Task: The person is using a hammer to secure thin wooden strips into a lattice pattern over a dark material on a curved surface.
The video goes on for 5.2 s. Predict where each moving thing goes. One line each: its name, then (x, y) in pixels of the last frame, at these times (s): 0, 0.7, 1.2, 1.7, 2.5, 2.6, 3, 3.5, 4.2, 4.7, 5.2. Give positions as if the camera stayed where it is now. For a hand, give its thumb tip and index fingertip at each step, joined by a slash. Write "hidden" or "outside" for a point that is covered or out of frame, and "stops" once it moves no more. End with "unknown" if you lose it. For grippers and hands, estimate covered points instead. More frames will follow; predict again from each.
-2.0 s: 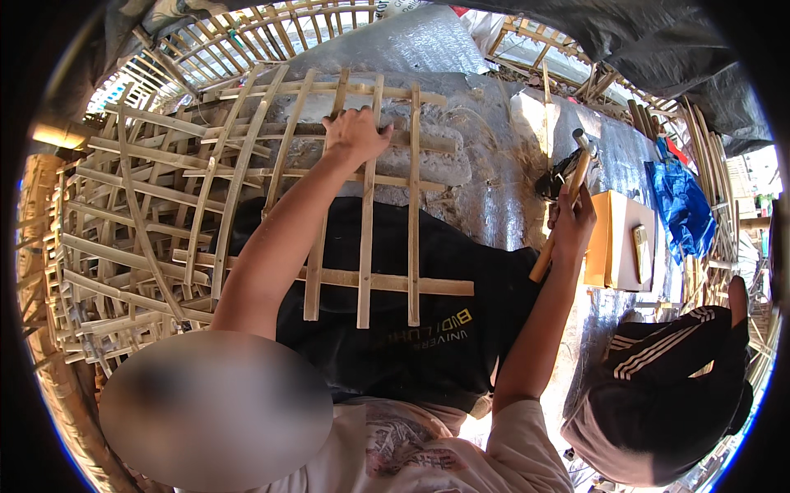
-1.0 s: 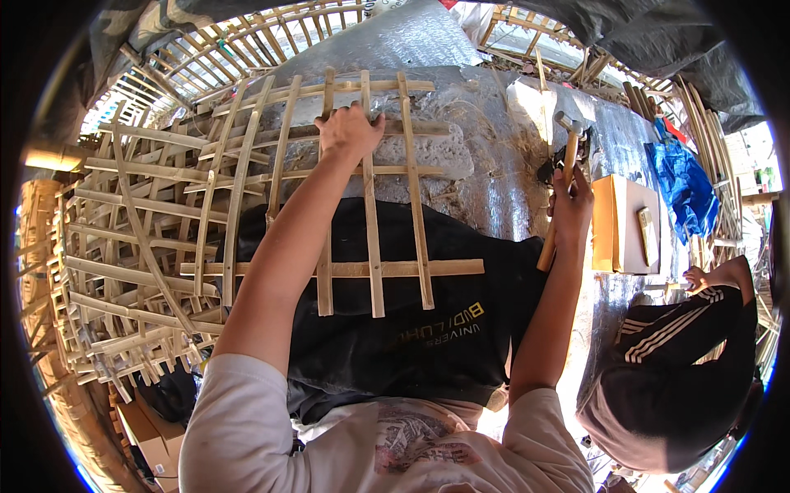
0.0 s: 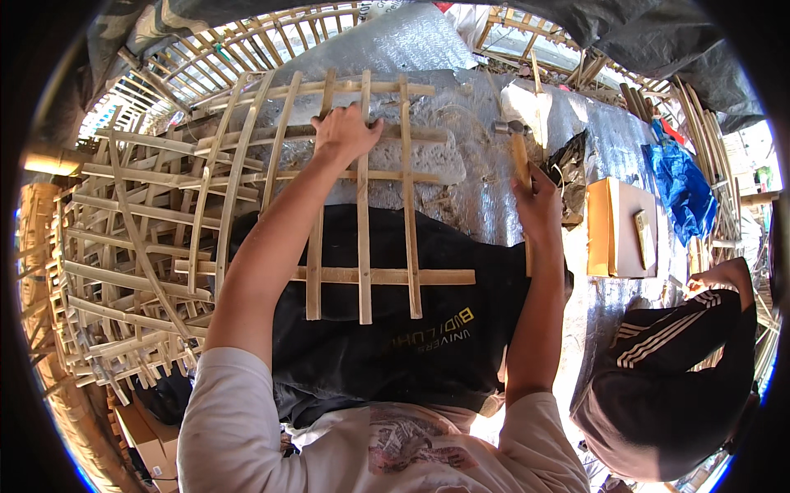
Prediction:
wooden-handled claw hammer: (525, 185) (526, 185) (525, 185) (526, 185) (481, 213) (478, 220) (442, 222) stops
bamboo strip lattice panel: (316, 185) (316, 172) (310, 175) (312, 178) (315, 174) (320, 167) stops
left hand: (378, 122)/(356, 122) (388, 115)/(371, 114) (378, 114)/(362, 111) (406, 119)/(383, 92) (404, 132)/(383, 110) stops
right hand: (514, 182)/(524, 164) (514, 179)/(526, 163) (512, 180)/(524, 163) (515, 181)/(528, 163) (464, 217)/(470, 198) (461, 226)/(465, 211) (478, 216)/(480, 192) (556, 310)/(559, 306) (538, 328)/(555, 320) (537, 330)/(554, 320) (570, 228)/(571, 220)

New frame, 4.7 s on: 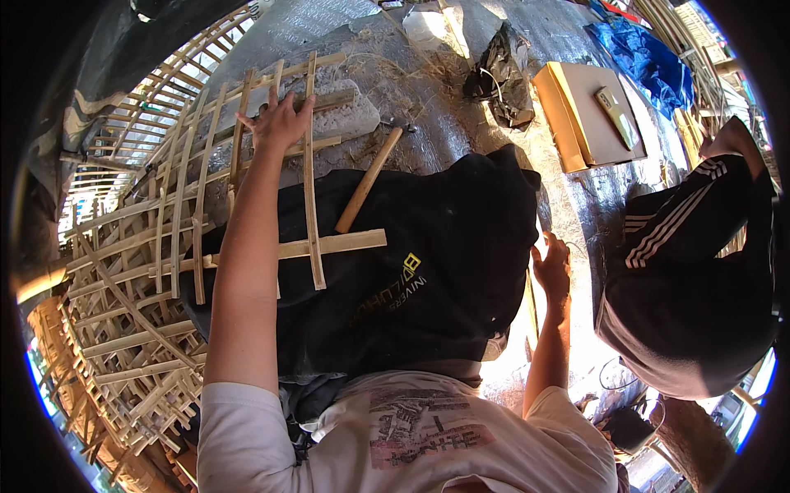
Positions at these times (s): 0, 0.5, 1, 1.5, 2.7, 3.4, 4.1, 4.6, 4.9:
right hand: (532, 248)/(546, 232) (518, 127)/(517, 119) (469, 70)/(461, 65) (445, 56)/(439, 52) (447, 54)/(446, 53) (448, 56)/(450, 54) (439, 50)/(444, 23) (455, 31)/(459, 30) (459, 50)/(455, 43)

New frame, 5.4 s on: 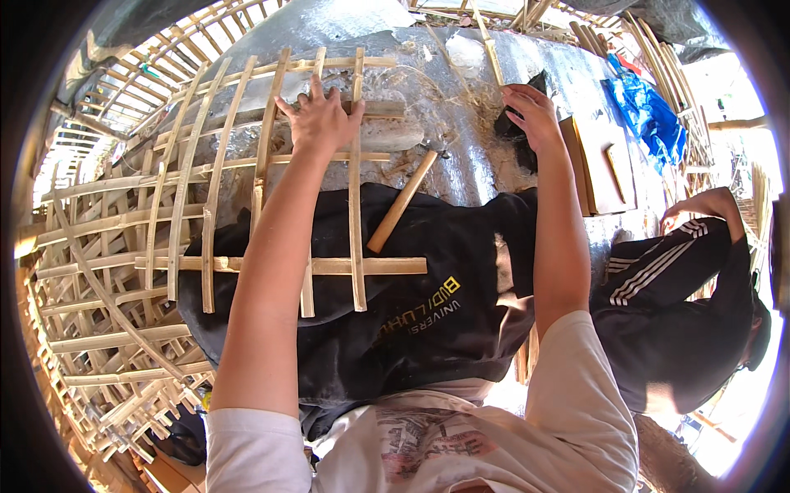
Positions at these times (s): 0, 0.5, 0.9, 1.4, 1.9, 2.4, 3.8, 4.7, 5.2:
small metal nail: hidden hidden hidden hidden hidden hidden (374, 91) (354, 92) (356, 94)
right hand: (506, 92)/(505, 88) (522, 88)/(514, 80) (501, 92)/(497, 80) (497, 96)/(493, 84) (494, 100)/(490, 86) (497, 102)/(493, 92) (375, 94)/(374, 88) (360, 96)/(359, 93) (361, 96)/(360, 93)

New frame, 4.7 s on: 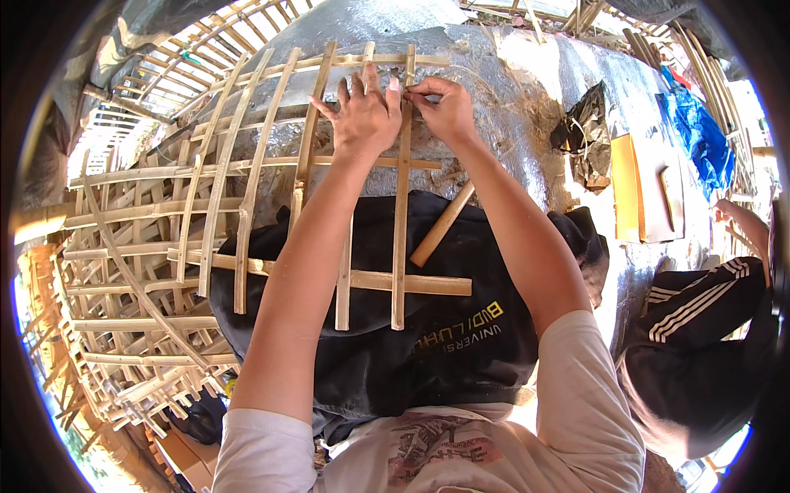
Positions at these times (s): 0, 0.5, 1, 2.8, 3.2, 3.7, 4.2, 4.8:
wooden-handled claw hammer: (448, 217) (448, 217) (448, 217) (448, 217) (448, 217) (448, 217) (452, 211) (502, 193)
left hand: (394, 84)/(364, 64) (389, 92)/(375, 71) (394, 108)/(397, 91) (409, 100)/(401, 94) stops
right hand: (412, 96)/(411, 92) (412, 95)/(411, 92) (414, 96)/(414, 92) (431, 101)/(409, 87) (431, 102)/(411, 89) (447, 69)/(444, 53) (456, 195)/(463, 188) (475, 172)/(489, 173)

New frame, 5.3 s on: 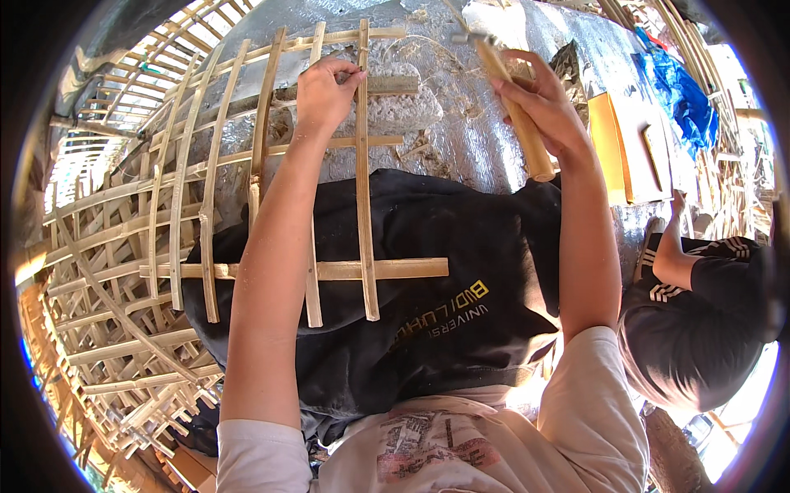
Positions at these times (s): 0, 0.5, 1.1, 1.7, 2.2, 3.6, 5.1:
wooden-handled claw hammer: (512, 101) (490, 85) (430, 78) (429, 79) (426, 86) (421, 93) (461, 112)
right hand: (495, 80)/(495, 53) (474, 66)/(465, 69) (427, 82)/(438, 79) (429, 83)/(440, 79) (427, 91)/(436, 86) (429, 94)/(438, 90) (444, 106)/(449, 106)

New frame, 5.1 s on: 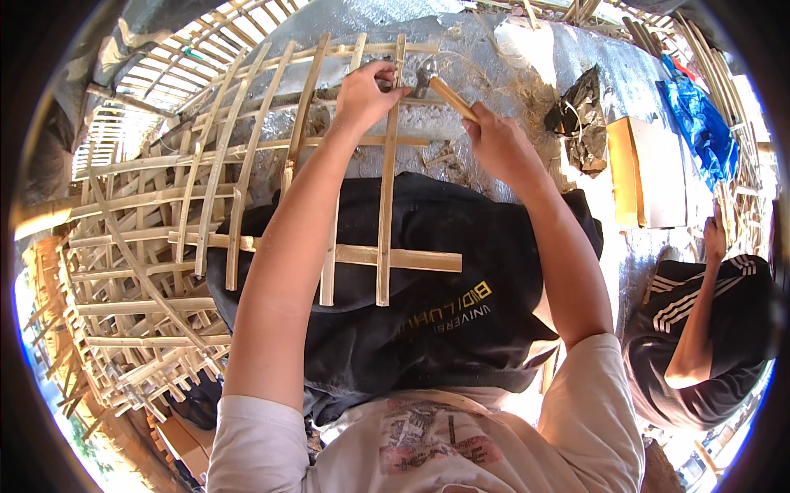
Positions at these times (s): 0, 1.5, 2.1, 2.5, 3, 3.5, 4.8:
wooden-handled claw hammer: (480, 124) (463, 116) (476, 103) (467, 124) (470, 134) (484, 115) (478, 117)
left hand: (408, 89)/(395, 74) (419, 110)/(370, 73) unknown
right hand: (469, 120)/(475, 120) (452, 115)/(459, 108) (462, 102)/(470, 98) (460, 106)/(464, 111) (459, 109)/(455, 123) (466, 108)/(469, 115) (463, 117)/(467, 109)

